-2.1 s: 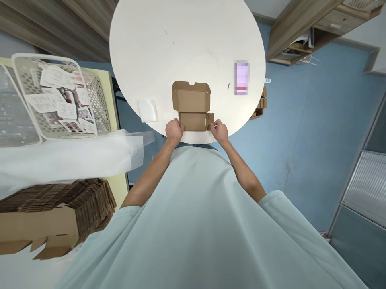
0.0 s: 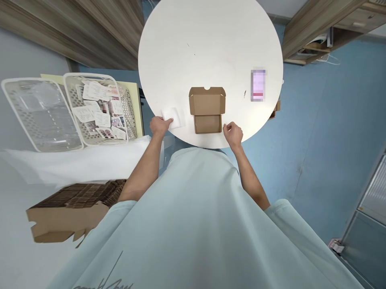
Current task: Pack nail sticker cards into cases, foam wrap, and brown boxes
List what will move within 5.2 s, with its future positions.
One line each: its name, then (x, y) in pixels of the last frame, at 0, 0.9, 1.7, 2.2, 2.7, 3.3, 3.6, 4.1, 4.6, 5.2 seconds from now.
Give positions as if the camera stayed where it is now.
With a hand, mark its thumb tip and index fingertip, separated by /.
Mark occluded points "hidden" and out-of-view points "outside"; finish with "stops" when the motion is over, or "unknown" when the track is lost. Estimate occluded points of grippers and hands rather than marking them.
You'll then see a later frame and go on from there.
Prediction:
brown cardboard mailer box: (207, 112) (207, 112) (207, 112) (207, 112) (209, 112) (213, 117) (213, 121) (213, 124) stops
white foam-wrapped packet: (171, 118) (205, 128) (209, 123) (212, 125) (212, 125) (212, 125) hidden hidden hidden hidden
left hand: (172, 120)/(165, 120) (203, 127)/(196, 127) (202, 125)/(200, 119) (195, 110)/(190, 107) (197, 95)/(186, 87) (205, 114)/(194, 102) (204, 131)/(197, 117) (202, 137)/(203, 130) (199, 135)/(203, 132) (203, 135)/(202, 131)
right hand: (225, 125)/(226, 129) (207, 127)/(209, 128) (214, 125)/(211, 126) (224, 111)/(223, 111) (217, 98)/(222, 91) (222, 116)/(225, 102) (224, 129)/(225, 116) (227, 137)/(223, 131) (225, 136)/(223, 132) (223, 132)/(223, 127)

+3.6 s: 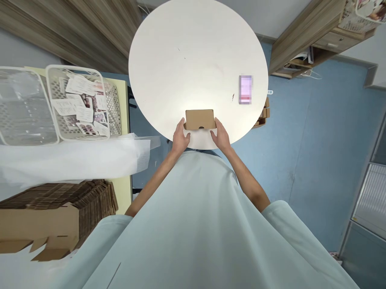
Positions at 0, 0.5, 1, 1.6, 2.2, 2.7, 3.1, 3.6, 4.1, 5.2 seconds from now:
brown cardboard mailer box: (200, 120) (200, 124) (201, 126) (201, 125) (205, 131) (204, 130) (203, 130) (205, 138) (213, 143) (286, 158)
left hand: (191, 131)/(185, 117) (189, 137)/(191, 130) (187, 136)/(191, 133) (191, 135)/(191, 132) (191, 132)/(191, 131) (192, 131)/(191, 128) (192, 128)/(190, 128) (198, 144)/(194, 143) (202, 151)/(199, 148) (277, 163)/(269, 158)
right hand: (212, 130)/(213, 117) (215, 138)/(212, 133) (214, 137)/(212, 133) (212, 134)/(212, 129) (216, 129)/(215, 128) (216, 130)/(215, 125) (215, 128)/(214, 126) (215, 145)/(215, 141) (227, 150)/(225, 142) (299, 166)/(289, 158)

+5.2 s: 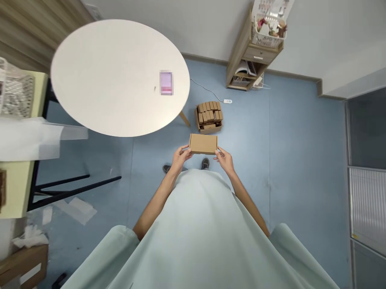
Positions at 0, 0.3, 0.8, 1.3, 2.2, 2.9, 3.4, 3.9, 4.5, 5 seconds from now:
brown cardboard mailer box: (203, 144) (213, 142) (216, 125) (211, 116) (205, 110) (203, 106) stops
left hand: (190, 148)/(189, 145) (204, 144)/(201, 143) (207, 125)/(205, 127) (203, 116)/(202, 117) unknown
right hand: (214, 149)/(214, 146) (226, 143)/(224, 143) (227, 124)/(225, 127) (220, 115)/(220, 119) (213, 109)/(213, 111) (213, 109)/(214, 110) (224, 96)/(224, 100) (224, 90)/(224, 93) (167, 113)/(175, 115) (86, 136)/(103, 134)

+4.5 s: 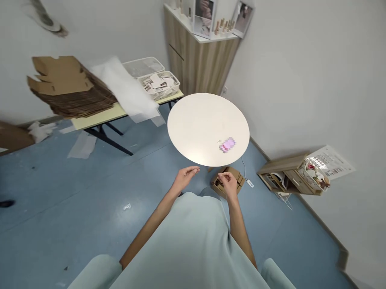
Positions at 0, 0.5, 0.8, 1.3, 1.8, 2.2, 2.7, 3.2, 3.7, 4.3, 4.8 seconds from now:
card of green nail stickers: hidden hidden hidden hidden hidden (153, 93) (155, 78) (170, 85) (174, 88) (164, 83) (162, 82)
left hand: (198, 170)/(200, 169) (148, 147)/(153, 147) (128, 120)/(132, 124) (139, 100)/(142, 106) (148, 94)/(151, 91) (151, 99)/(154, 95) (152, 72)/(160, 80) (167, 80)/(176, 88) (172, 81)/(173, 87) (160, 71)/(174, 83) (163, 76)/(170, 82)
right hand: (219, 173)/(221, 176) (173, 146)/(178, 150) (157, 121)/(161, 126) (162, 105)/(165, 111) (157, 91)/(160, 98) (157, 92)/(159, 100) (153, 78)/(157, 86) (163, 86)/(167, 90) (175, 89)/(175, 96) (164, 85)/(164, 94) (159, 83)/(159, 90)

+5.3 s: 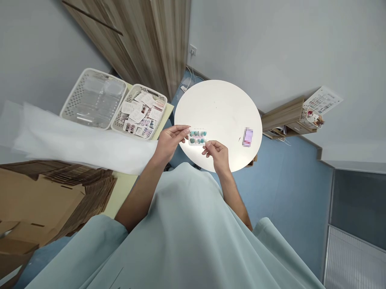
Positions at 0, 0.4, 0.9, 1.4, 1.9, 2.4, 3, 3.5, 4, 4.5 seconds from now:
card of green nail stickers: (197, 137) (197, 140) (197, 137) (200, 136) (203, 133) (207, 142) (219, 143) (195, 140) (188, 141) hidden
left hand: (191, 129)/(190, 128) (195, 133)/(202, 130) (199, 130)/(195, 125) (195, 127)/(191, 126) (204, 134)/(198, 126) (205, 137)/(212, 139) (221, 149)/(214, 128) (190, 145)/(191, 134) (184, 147)/(183, 129) (147, 131)/(133, 107)
right hand: (206, 141)/(205, 146) (201, 144)/(199, 151) (197, 145)/(198, 148) (206, 141)/(207, 146) (208, 142)/(208, 147) (203, 154)/(211, 134) (215, 149)/(219, 132) (195, 145)/(192, 130) (186, 148)/(192, 131) (157, 131)/(163, 110)

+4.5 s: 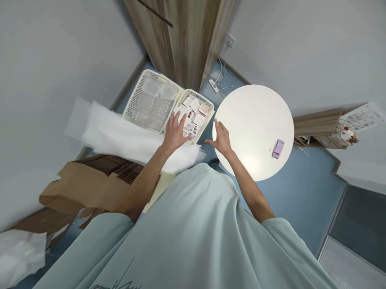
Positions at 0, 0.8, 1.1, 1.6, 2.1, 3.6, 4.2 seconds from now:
clear hinged plastic case: hidden (147, 115) (151, 111) (216, 144) (255, 157) (258, 160) (232, 156)
left hand: (197, 139)/(187, 114) (151, 119)/(149, 113) (157, 117)/(153, 102) (219, 154)/(221, 128) (264, 169)/(254, 143) (257, 171)/(253, 151) (234, 159)/(229, 147)
right hand: (204, 139)/(212, 119) (177, 134)/(179, 110) (176, 134)/(181, 108) (218, 156)/(217, 140) (256, 170)/(252, 149) (263, 159)/(252, 161) (245, 149)/(238, 153)

